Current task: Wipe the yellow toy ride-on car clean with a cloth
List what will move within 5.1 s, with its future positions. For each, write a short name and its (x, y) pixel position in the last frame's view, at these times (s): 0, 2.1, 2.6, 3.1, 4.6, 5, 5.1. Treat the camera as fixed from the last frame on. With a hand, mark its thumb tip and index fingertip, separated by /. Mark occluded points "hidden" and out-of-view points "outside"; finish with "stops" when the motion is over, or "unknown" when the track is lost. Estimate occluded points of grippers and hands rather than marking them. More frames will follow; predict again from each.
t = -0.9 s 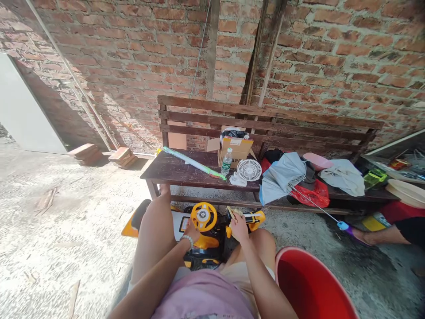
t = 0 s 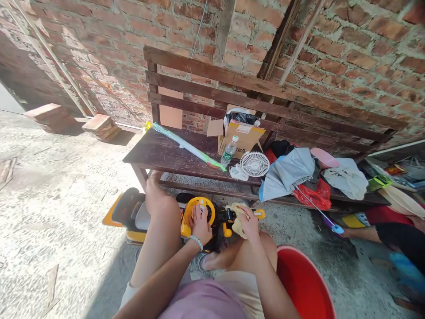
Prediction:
pale yellow cloth: (238, 220) (199, 195) (208, 217) (208, 202) (204, 220) (240, 204) (240, 208)
left hand: (206, 226)/(204, 208) (183, 213)/(192, 214) (188, 214)/(192, 215) (192, 211)/(190, 215) (188, 214)/(191, 215) (193, 211)/(186, 204) (197, 214)/(191, 203)
right hand: (242, 212)/(240, 207) (198, 206)/(194, 199) (210, 229)/(205, 228) (207, 217)/(205, 208) (202, 239)/(200, 227) (239, 217)/(235, 205) (240, 220)/(235, 208)

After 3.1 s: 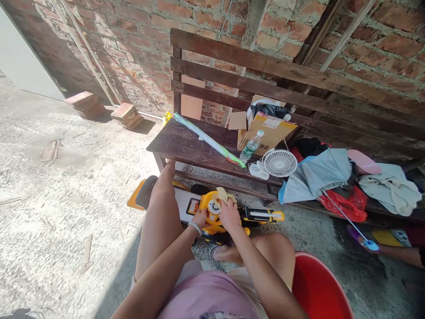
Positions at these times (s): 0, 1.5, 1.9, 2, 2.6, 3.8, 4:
pale yellow cloth: (224, 197) (220, 214) (260, 203) (259, 207) (257, 209) (273, 216) (258, 213)
left hand: (208, 204)/(206, 207) (204, 207)/(206, 207) (210, 205)/(202, 196) (214, 208)/(208, 196) (219, 221)/(217, 203) stops
right hand: (224, 212)/(221, 203) (218, 233)/(215, 221) (257, 217)/(253, 204) (257, 219)/(253, 206) (256, 222)/(252, 210) (273, 223)/(273, 212) (254, 223)/(254, 210)

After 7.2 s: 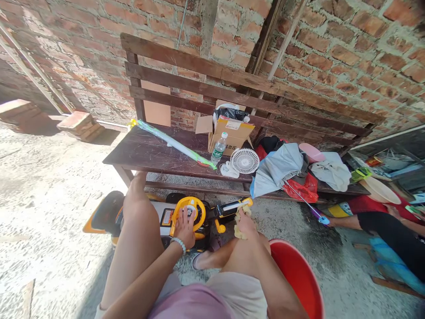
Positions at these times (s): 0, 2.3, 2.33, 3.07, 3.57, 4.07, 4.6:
pale yellow cloth: (241, 223) hidden hidden (224, 236) (222, 237) (223, 233) (224, 228)

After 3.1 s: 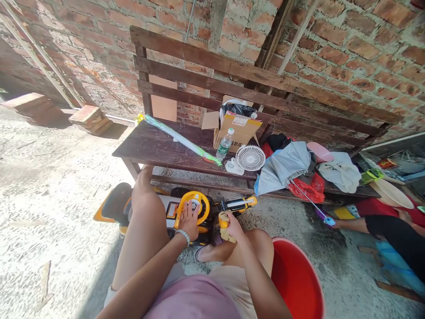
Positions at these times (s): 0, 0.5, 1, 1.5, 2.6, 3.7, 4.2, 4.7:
pale yellow cloth: (226, 230) (225, 232) (225, 227) (226, 223) (248, 207) (239, 196) (216, 204) (248, 211)

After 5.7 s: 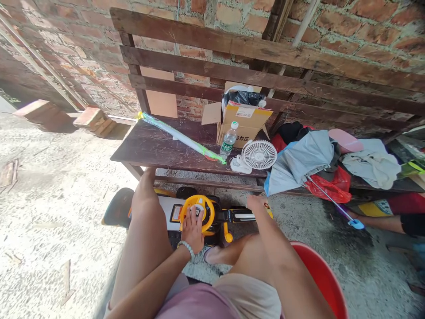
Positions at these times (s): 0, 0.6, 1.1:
pale yellow cloth: hidden (217, 205) (219, 187)

